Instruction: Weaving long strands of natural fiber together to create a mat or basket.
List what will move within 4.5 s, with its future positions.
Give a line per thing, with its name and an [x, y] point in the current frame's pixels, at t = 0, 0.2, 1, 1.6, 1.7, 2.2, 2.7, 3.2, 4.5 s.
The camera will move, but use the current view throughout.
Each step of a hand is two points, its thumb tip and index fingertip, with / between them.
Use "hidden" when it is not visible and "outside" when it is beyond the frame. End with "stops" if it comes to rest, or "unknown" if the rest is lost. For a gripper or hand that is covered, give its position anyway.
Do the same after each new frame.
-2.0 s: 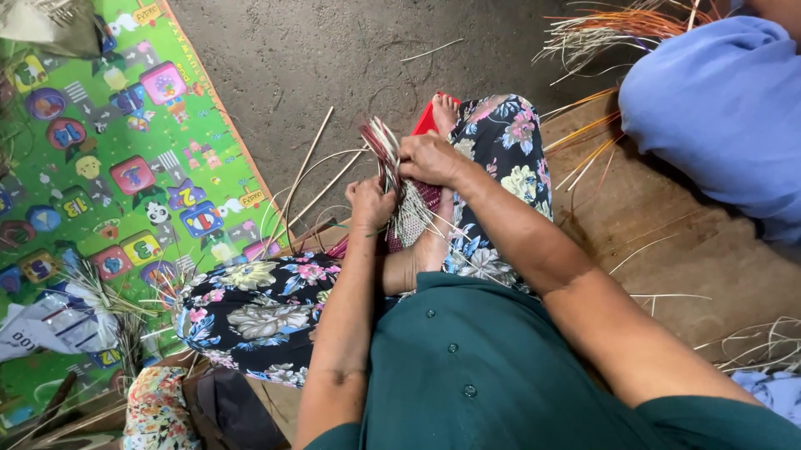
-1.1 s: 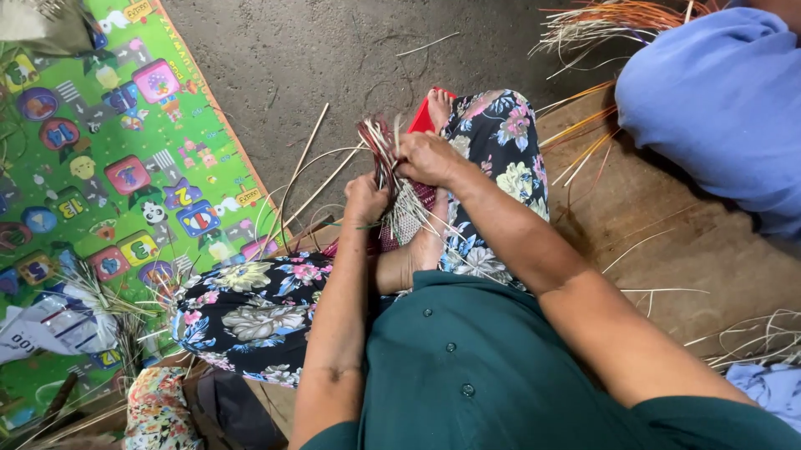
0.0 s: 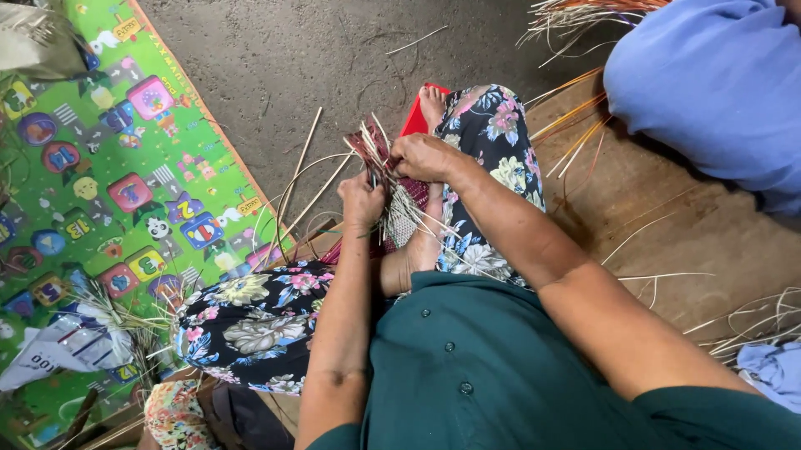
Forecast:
left hand: [385, 186]/[379, 190] [383, 189]/[378, 191] [393, 186]/[386, 187] [392, 185]/[392, 185] [395, 183]/[389, 187] [382, 186]/[385, 186] [392, 180]/[390, 184] [388, 176]/[390, 182] [382, 165]/[377, 167]
right hand: [399, 173]/[396, 170] [398, 174]/[398, 171] [401, 171]/[400, 168] [402, 168]/[401, 168] [400, 165]/[398, 164] [402, 176]/[402, 174] [397, 162]/[391, 161] [406, 177]/[404, 177] [398, 192]/[394, 155]

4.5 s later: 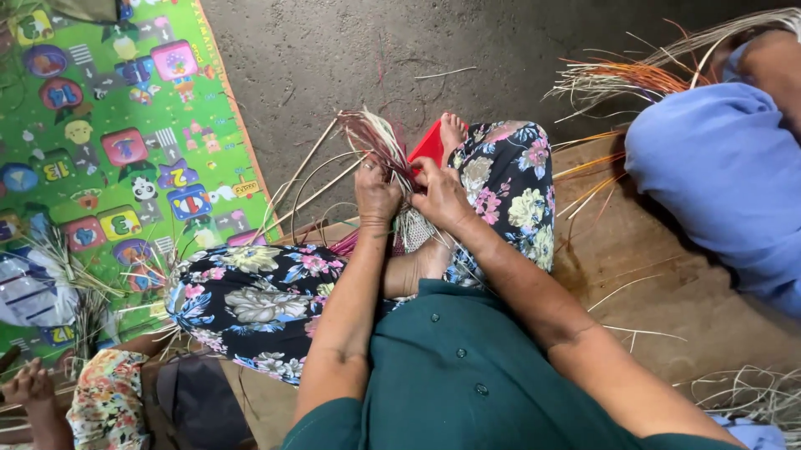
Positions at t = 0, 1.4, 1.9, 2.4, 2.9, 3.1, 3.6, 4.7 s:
maroon and cream fiber weaving: [407, 202] [410, 207] [415, 213] [403, 214] [410, 219] [416, 218] [415, 210] [401, 203]
left hand: [398, 173]/[393, 174] [406, 156]/[390, 145] [427, 145]/[385, 108] [377, 109]/[339, 72] [279, 91]/[249, 82] [229, 33]/[175, 11] [247, 89]/[196, 86] [449, 223]/[449, 199]
right hand: [409, 201]/[413, 167] [416, 245]/[415, 234] [425, 252]/[419, 238] [474, 280]/[449, 261] [603, 336]/[573, 353] [612, 358]/[610, 350] [610, 435]/outside [414, 177]/[411, 172]

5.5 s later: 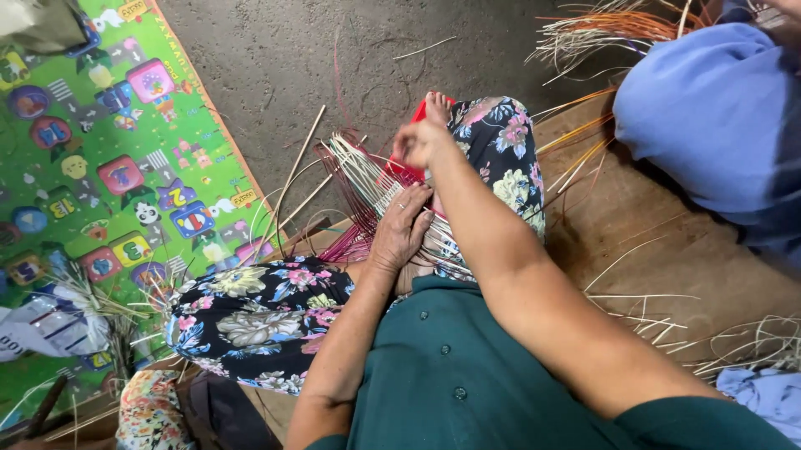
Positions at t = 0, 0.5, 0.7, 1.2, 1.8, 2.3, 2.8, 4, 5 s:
maroon and cream fiber weaving: [382, 198] [382, 197] [383, 196] [394, 210] [398, 209] [407, 212] [406, 210] stops
left hand: [431, 212]/[431, 189] [430, 213]/[429, 190] [424, 209]/[426, 189] [359, 162]/[361, 144] [385, 181]/[388, 170] [394, 175]/[392, 170] [399, 176]/[397, 172] [396, 167]/[367, 155] [393, 166]/[384, 172]
right hand: [407, 125]/[407, 123] [449, 53]/[440, 74] [470, 45]/[455, 66] [397, 134]/[412, 152] [449, 57]/[434, 71] [423, 99]/[436, 102] [396, 156]/[398, 161] [423, 91]/[426, 94] [397, 165]/[408, 171]

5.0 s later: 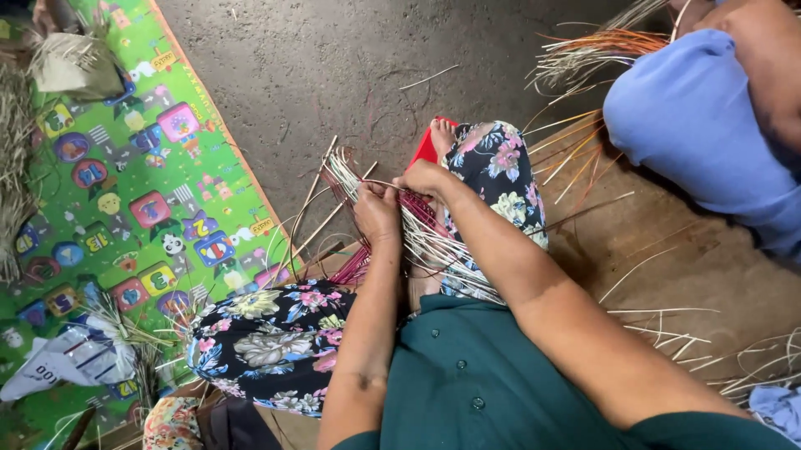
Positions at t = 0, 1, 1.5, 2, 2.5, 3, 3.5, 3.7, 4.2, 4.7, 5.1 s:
maroon and cream fiber weaving: [411, 225] [412, 229] [410, 227] [412, 239] [412, 226] [401, 246] [402, 220] [399, 221] stops
left hand: [393, 188]/[384, 195] [395, 190]/[394, 191] [392, 188]/[377, 184] [414, 194]/[398, 197] [390, 186]/[381, 195] [378, 183]/[392, 199] [360, 243]/[358, 244] [362, 246]/[361, 244] [363, 243]/[364, 240] [360, 242]/[364, 239] [338, 244]/[344, 240]
right hand: [398, 187]/[410, 192] [391, 174]/[398, 182] [430, 108]/[413, 132] [365, 210]/[363, 210] [398, 177]/[406, 184] [374, 190]/[367, 207] [407, 180]/[405, 176] [412, 184]/[408, 176] [405, 183]/[405, 177] [407, 184]/[406, 183] [407, 185]/[407, 185]

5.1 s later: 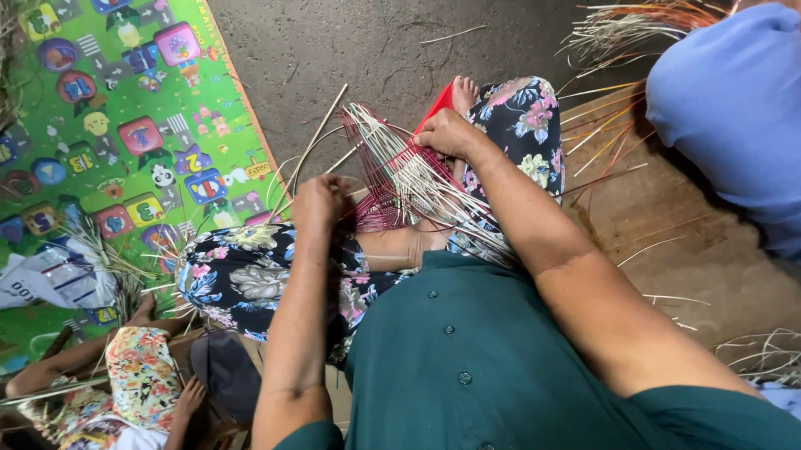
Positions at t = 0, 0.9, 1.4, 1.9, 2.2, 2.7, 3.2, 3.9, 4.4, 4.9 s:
maroon and cream fiber weaving: [403, 180] [400, 179] [401, 183] [405, 185] [417, 185] [420, 187] [410, 191] [362, 202] [379, 182] [371, 193]
left hand: [342, 195]/[347, 192] [334, 188]/[330, 185] [360, 232]/[356, 229] [187, 240]/[189, 234] [197, 227]/[201, 213] [172, 242]/[166, 245] [238, 211]/[238, 200] [357, 187]/[355, 186] [346, 190]/[341, 175] [350, 192]/[348, 192]
right hand: [420, 144]/[419, 145] [417, 146]/[415, 147] [416, 150]/[414, 152] [421, 148]/[421, 150] [432, 151]/[432, 150] [436, 154]/[436, 155] [450, 175]/[437, 150] [290, 229]/[275, 227] [404, 107]/[395, 103] [374, 180]/[365, 172]

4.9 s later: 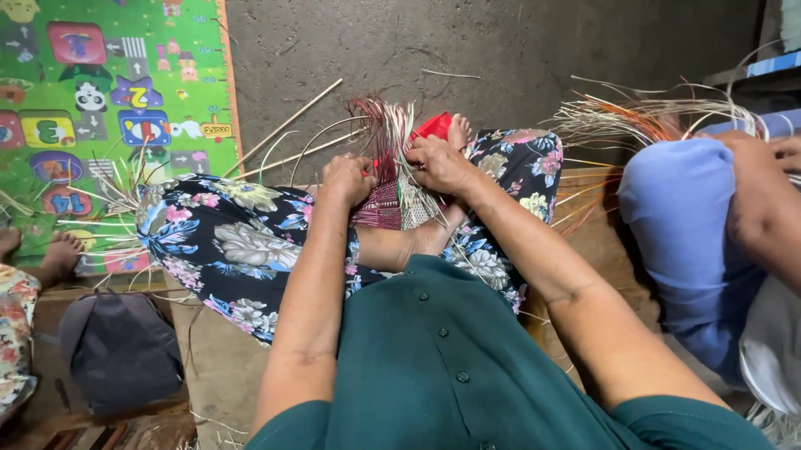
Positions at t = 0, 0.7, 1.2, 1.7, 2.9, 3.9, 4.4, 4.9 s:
right hand: [414, 176]/[409, 166] [404, 173]/[408, 172] [400, 167]/[405, 169] [392, 182]/[397, 180] [382, 176]/[384, 171] [386, 172]/[395, 170] [389, 184]/[389, 175] [385, 171]/[388, 166]

